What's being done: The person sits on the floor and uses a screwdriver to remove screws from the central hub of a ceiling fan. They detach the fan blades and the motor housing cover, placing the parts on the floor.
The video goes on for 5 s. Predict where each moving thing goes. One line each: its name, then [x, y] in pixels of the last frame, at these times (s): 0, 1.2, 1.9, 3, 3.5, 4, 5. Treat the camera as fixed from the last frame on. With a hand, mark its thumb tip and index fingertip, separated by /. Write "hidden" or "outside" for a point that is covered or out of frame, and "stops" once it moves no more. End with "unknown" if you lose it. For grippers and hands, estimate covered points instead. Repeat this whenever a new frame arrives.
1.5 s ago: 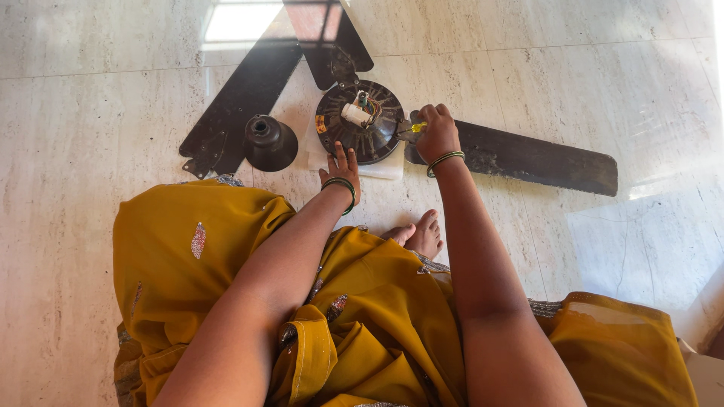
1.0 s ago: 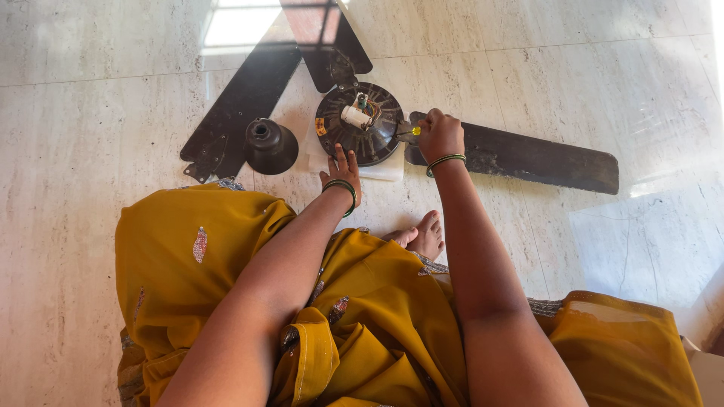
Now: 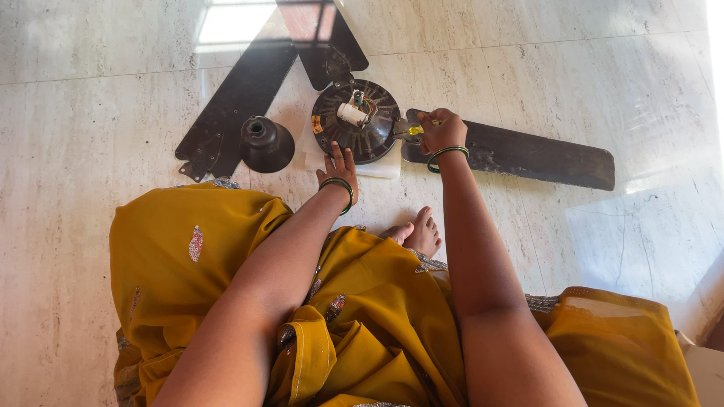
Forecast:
yellow-handled screwdriver: [416, 130] [415, 113] stops
right hand: [419, 115]/[424, 122] [429, 112]/[424, 107] [430, 106]/[425, 103] [429, 105]/[420, 101] [420, 112]/[420, 101] [418, 113]/[410, 107] [425, 108]/[425, 95]

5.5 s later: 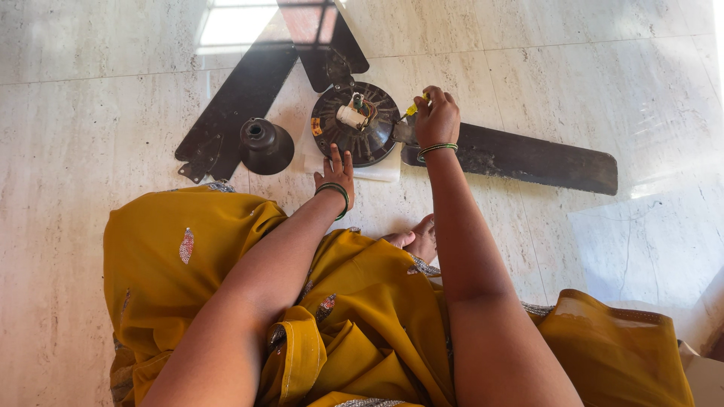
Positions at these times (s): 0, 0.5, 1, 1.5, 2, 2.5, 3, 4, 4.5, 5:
right hand: [419, 100]/[425, 93] [410, 102]/[410, 96] [420, 105]/[420, 97] [429, 107]/[427, 95] [419, 100]/[425, 102] [425, 104]/[422, 99] [414, 107]/[411, 99] [430, 110]/[425, 102] stops

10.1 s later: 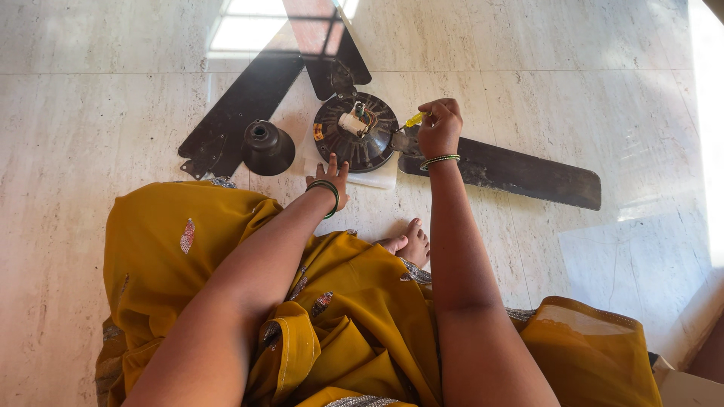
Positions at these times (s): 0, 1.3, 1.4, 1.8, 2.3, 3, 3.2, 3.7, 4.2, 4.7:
left hand: [347, 198]/[345, 161] [248, 345]/[278, 312] [250, 360]/[283, 333] [263, 399]/[261, 368] outside/[363, 398] [387, 367]/[391, 344] [385, 363]/[390, 340] [381, 370]/[391, 337] [378, 377]/[392, 336] [386, 378]/[405, 331]
right hand: [427, 117]/[422, 110] [420, 118]/[412, 110] [422, 119]/[412, 110] [420, 117]/[418, 108] [423, 118]/[418, 109] [433, 109]/[429, 100] stops

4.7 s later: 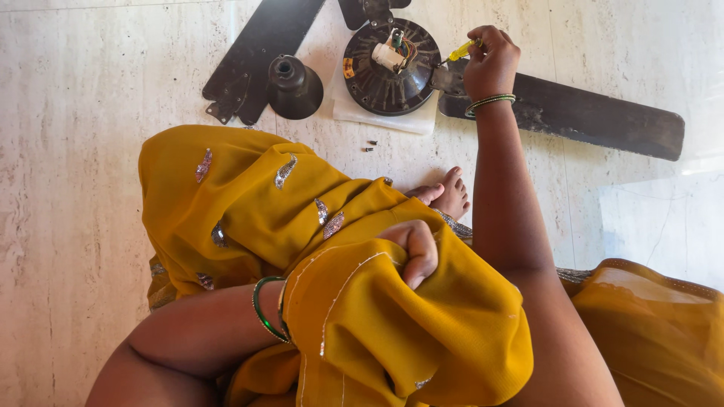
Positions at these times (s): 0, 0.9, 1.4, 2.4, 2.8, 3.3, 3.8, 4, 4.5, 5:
left hand: [411, 318]/[431, 276] [309, 332]/[303, 333] [366, 220]/[377, 195] [406, 136]/[405, 117] [404, 141]/[403, 114] [403, 144]/[402, 112] [404, 148]/[404, 112] stops
right hand: [476, 47]/[471, 37] [473, 46]/[471, 37] [476, 55]/[473, 44] [468, 52]/[458, 46] [475, 58]/[469, 42] stops

